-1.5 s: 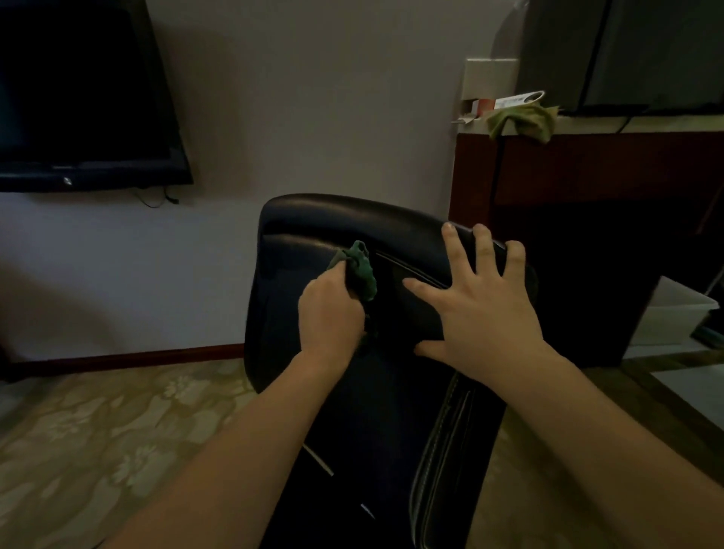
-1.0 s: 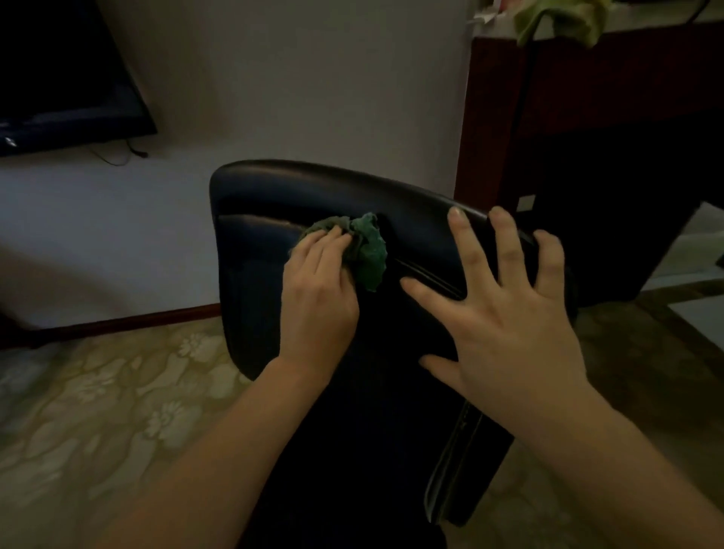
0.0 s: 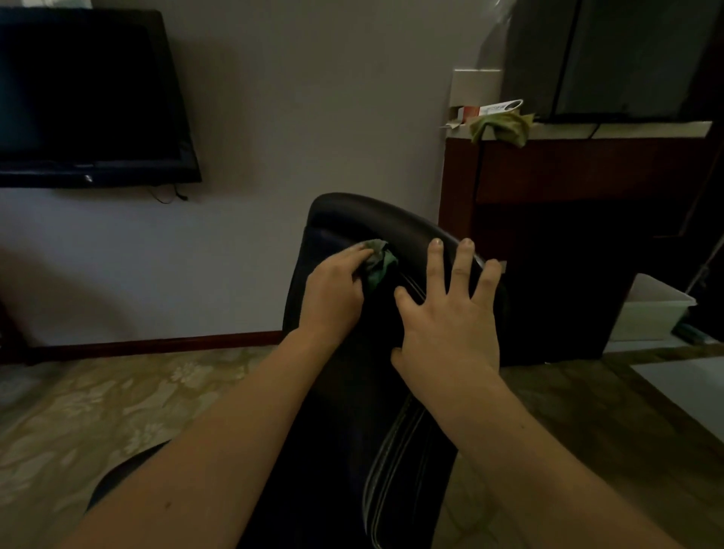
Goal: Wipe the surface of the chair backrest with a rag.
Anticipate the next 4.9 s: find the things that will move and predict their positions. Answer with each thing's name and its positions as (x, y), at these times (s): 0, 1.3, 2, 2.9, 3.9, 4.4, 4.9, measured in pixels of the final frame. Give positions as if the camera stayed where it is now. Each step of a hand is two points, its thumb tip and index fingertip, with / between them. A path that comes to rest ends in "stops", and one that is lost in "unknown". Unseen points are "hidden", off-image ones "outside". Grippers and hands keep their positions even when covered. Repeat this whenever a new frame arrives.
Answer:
green rag: (377, 260) (394, 279) (390, 270) (388, 266) (395, 270) (403, 279) (415, 296)
black leather swivel chair: (356, 385) (353, 403) (355, 400) (356, 379) (352, 389) (349, 399) (349, 396)
left hand: (357, 270)/(367, 245) (376, 290)/(385, 259) (372, 282)/(381, 254) (373, 278)/(379, 254) (379, 279)/(387, 252) (382, 287)/(393, 261) (391, 310)/(409, 285)
right hand: (390, 332)/(395, 279) (394, 352)/(399, 307) (394, 353)/(402, 312) (399, 345)/(404, 306) (400, 350)/(402, 319) (407, 347)/(413, 334) (413, 359)/(423, 351)

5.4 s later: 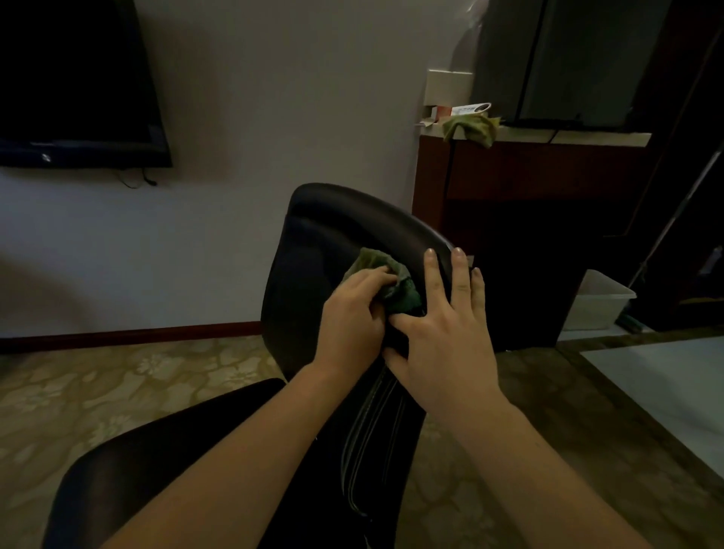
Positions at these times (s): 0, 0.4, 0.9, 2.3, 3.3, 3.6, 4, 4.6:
green rag: (393, 281) (392, 279) (409, 308) (397, 329) (369, 312) (372, 309) (367, 307) (352, 305)
black leather swivel chair: (328, 368) (328, 367) (332, 374) (328, 381) (321, 376) (320, 377) stops
left hand: (380, 297)/(393, 273) (374, 294)/(388, 267) (391, 327)/(411, 303) (380, 347)/(401, 325) (366, 354)/(378, 345) (385, 319)/(375, 298) (383, 323)/(379, 301) (370, 328)/(369, 320)
right hand: (380, 343)/(390, 336) (418, 324)/(415, 284) (480, 313)/(470, 284) (468, 318)/(443, 327) (440, 326)/(429, 318) stops

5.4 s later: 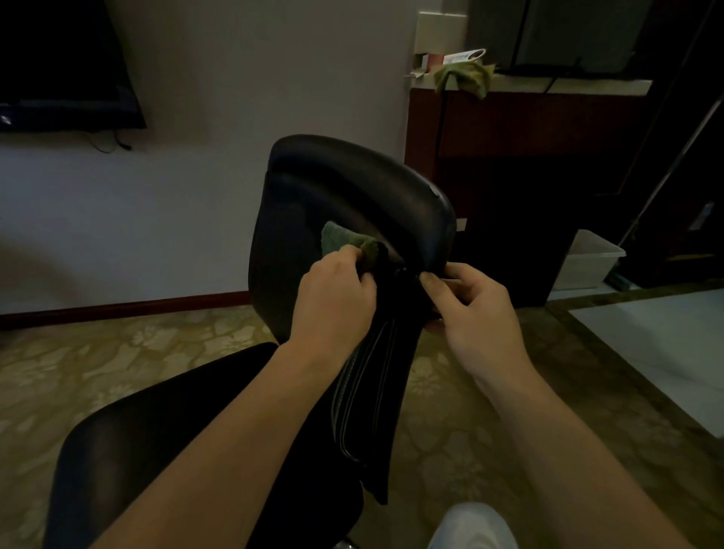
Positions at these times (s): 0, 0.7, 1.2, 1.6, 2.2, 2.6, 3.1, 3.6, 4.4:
green rag: (348, 243) (367, 236) (376, 270) (366, 292) (377, 282) (363, 306) (373, 293) (339, 326) (334, 348)
left hand: (369, 264)/(368, 255) (360, 286)/(377, 248) (366, 285)/(382, 264) (353, 309)/(371, 287) (367, 296)/(384, 274) (350, 316)/(367, 298) (362, 302)/(377, 283) (327, 327)/(340, 302) (324, 350)/(343, 333)
right hand: (426, 272)/(417, 265) (415, 287)/(415, 263) (415, 289)/(415, 262) (439, 283)/(417, 264) (436, 303)/(415, 282) (427, 310)/(416, 289) (403, 324)/(416, 304) (396, 345)/(410, 307) (399, 347)/(418, 301)

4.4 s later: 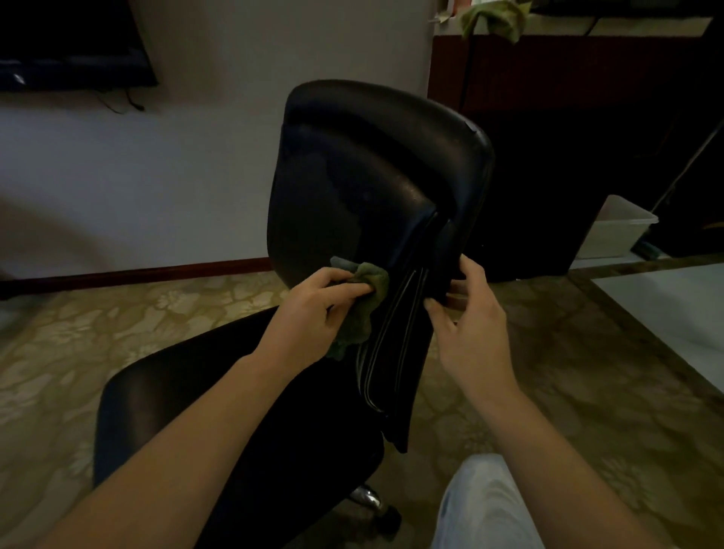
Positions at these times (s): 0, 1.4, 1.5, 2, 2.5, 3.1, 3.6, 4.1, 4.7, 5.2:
green rag: (361, 299) (383, 287) (376, 299) (382, 281) (361, 319) (375, 298) (355, 296) (372, 302) (379, 292) (347, 331)
left hand: (350, 300)/(369, 284) (373, 289)/(387, 270) (365, 296)/(380, 280) (366, 280)/(384, 262) (346, 321)/(363, 306) (361, 306)/(375, 288) (339, 298)/(354, 282) (356, 308)/(372, 295) (365, 288)/(381, 272) (337, 325)/(355, 317)
right hand: (428, 297)/(448, 250) (430, 302)/(445, 268) (429, 302)/(443, 276) (424, 319)/(433, 296) (433, 324)/(430, 297) (447, 321)/(436, 293) (420, 320)/(429, 297) (424, 323)/(433, 296) stops

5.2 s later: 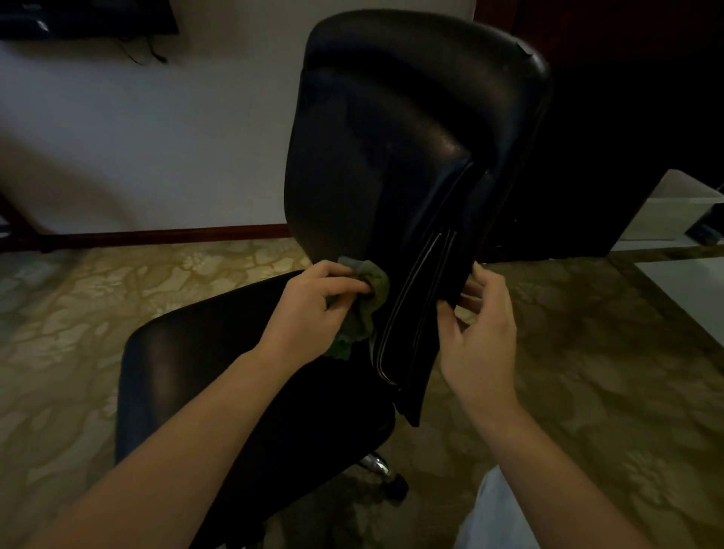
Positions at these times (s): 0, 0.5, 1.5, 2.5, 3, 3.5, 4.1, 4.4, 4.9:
green rag: (361, 299) (388, 280) (381, 312) (368, 335) (383, 310) (349, 329) (374, 332) (339, 346) (378, 337)
left hand: (351, 292)/(370, 284) (376, 277)/(393, 259) (368, 307)/(381, 290) (360, 323)/(374, 309) (370, 306)/(380, 285) (338, 326)/(350, 307) (363, 328)/(374, 310) (331, 345)/(345, 330) (364, 335)/(370, 315)
right hand: (442, 298)/(459, 264) (443, 297)/(459, 266) (440, 304)/(457, 281) (436, 316)/(452, 293) (436, 318)/(452, 291) (431, 326)/(455, 289) (430, 336)/(454, 302) stops

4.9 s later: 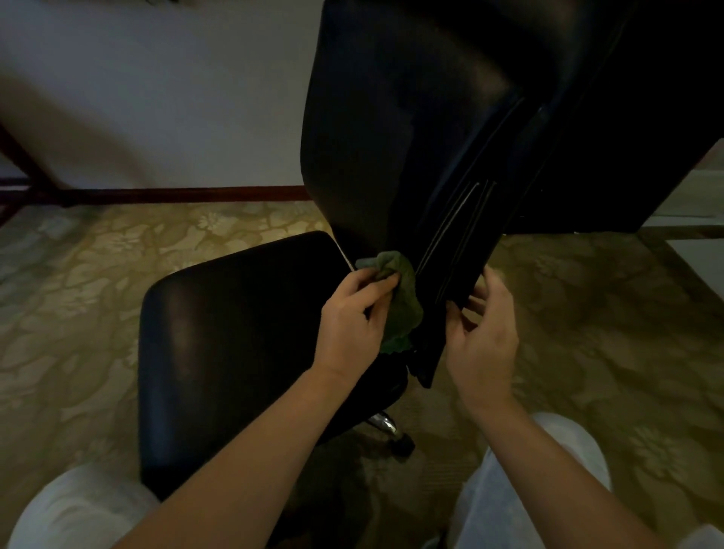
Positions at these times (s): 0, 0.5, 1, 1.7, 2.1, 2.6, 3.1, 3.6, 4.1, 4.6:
green rag: (398, 297) (385, 298) (375, 346) (394, 330) (368, 343) (388, 334) (381, 353) (406, 358) (403, 359) (388, 366)
black leather swivel chair: (382, 211) (385, 214) (383, 212) (373, 216) (369, 222) (374, 219) (381, 222) stops
left hand: (384, 294)/(391, 274) (370, 296)/(379, 274) (366, 337)/(377, 324) (381, 325)/(387, 308) (353, 333)/(360, 316) (377, 326)/(384, 310) (368, 343)/(373, 326) (391, 350)/(398, 339) (386, 347)/(390, 336) (369, 348)/(379, 336)
right hand: (452, 301)/(482, 263) (454, 303)/(486, 266) (451, 305)/(486, 265) (450, 307)/(487, 268) (446, 312)/(473, 273) (440, 325)/(468, 292) stops

